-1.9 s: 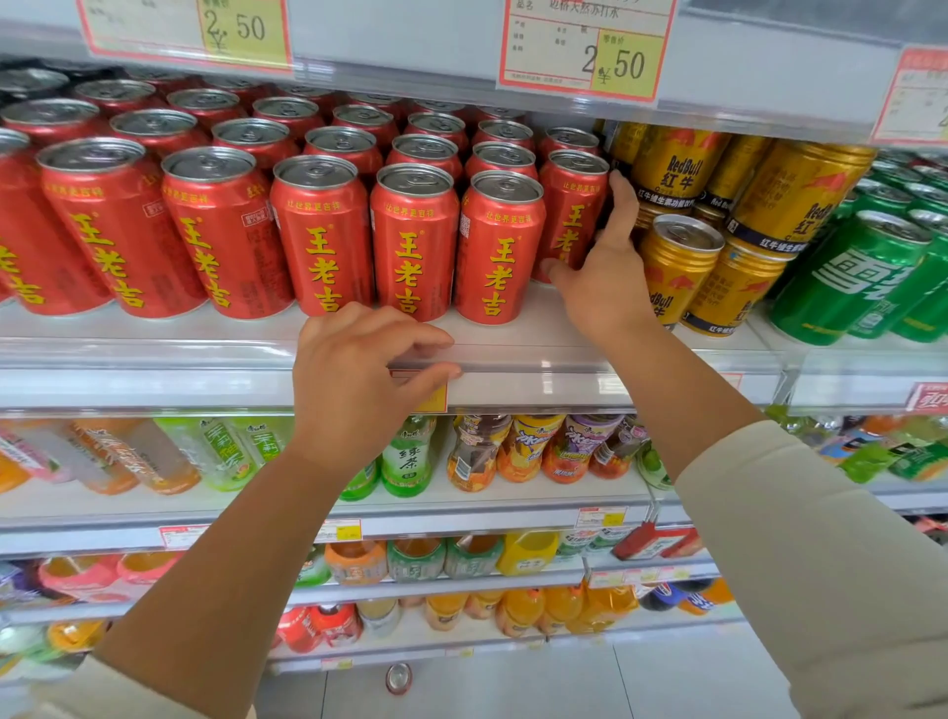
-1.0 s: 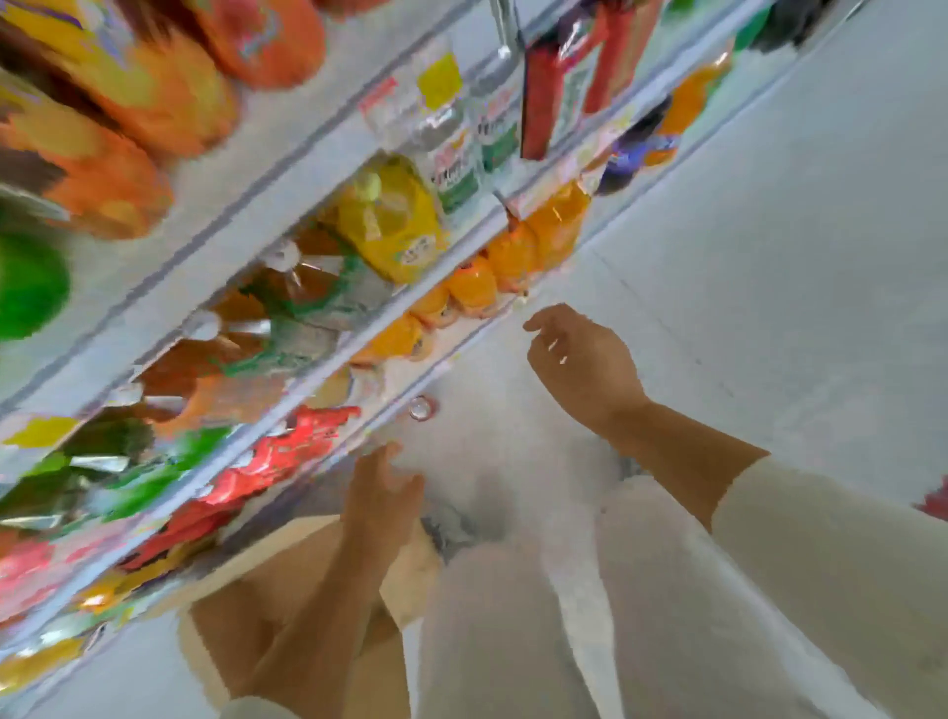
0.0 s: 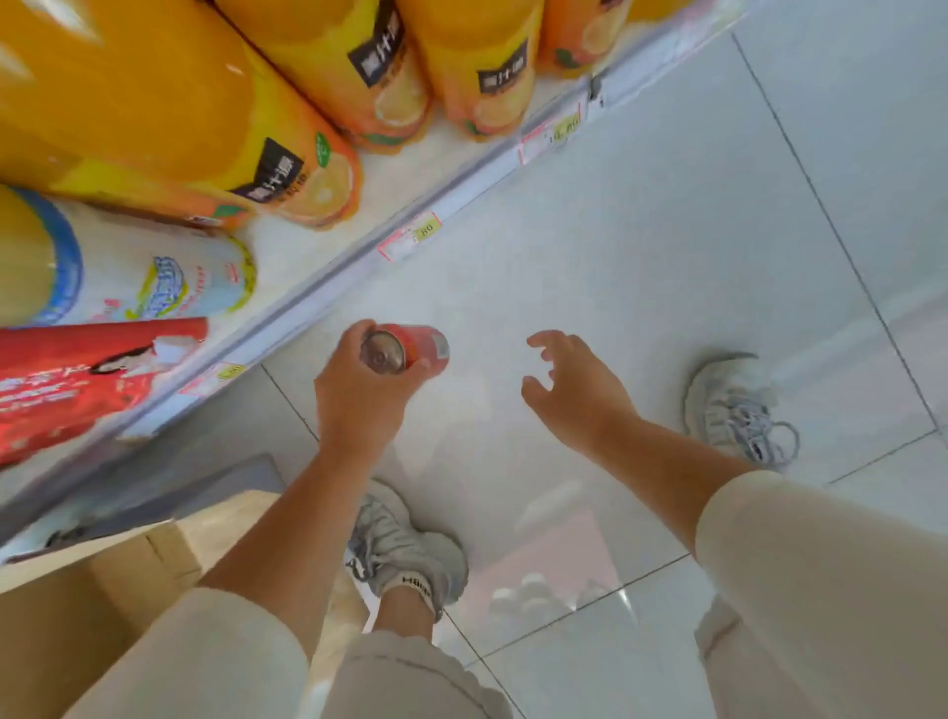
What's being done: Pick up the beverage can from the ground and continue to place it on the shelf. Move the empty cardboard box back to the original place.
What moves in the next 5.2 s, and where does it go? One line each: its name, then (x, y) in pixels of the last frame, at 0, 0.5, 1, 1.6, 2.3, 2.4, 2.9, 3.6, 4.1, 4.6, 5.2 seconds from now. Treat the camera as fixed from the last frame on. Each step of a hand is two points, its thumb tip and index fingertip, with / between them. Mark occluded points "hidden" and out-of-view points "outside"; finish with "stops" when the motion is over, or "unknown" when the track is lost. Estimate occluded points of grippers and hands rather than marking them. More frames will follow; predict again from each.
empty open brown cardboard box: (126, 600) (126, 600) (126, 600) (126, 600) (126, 600) (126, 600) (126, 600) (126, 600) (144, 634) (162, 611) outside

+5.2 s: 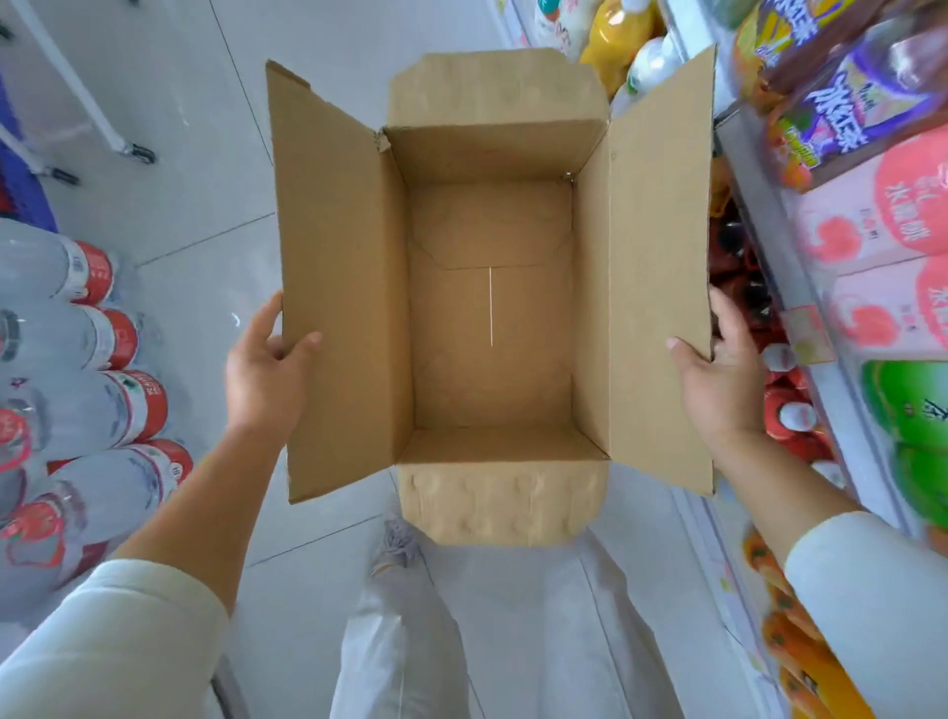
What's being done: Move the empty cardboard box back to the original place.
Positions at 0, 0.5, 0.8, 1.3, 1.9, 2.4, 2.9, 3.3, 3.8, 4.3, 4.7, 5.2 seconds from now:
empty open brown cardboard box: (490, 301) (458, 639) outside outside outside outside outside outside outside hidden hidden outside
left hand: (316, 331)/(285, 286) (127, 506)/(114, 403) outside outside outside unknown
right hand: (670, 348)/(699, 293) outside outside outside outside unknown

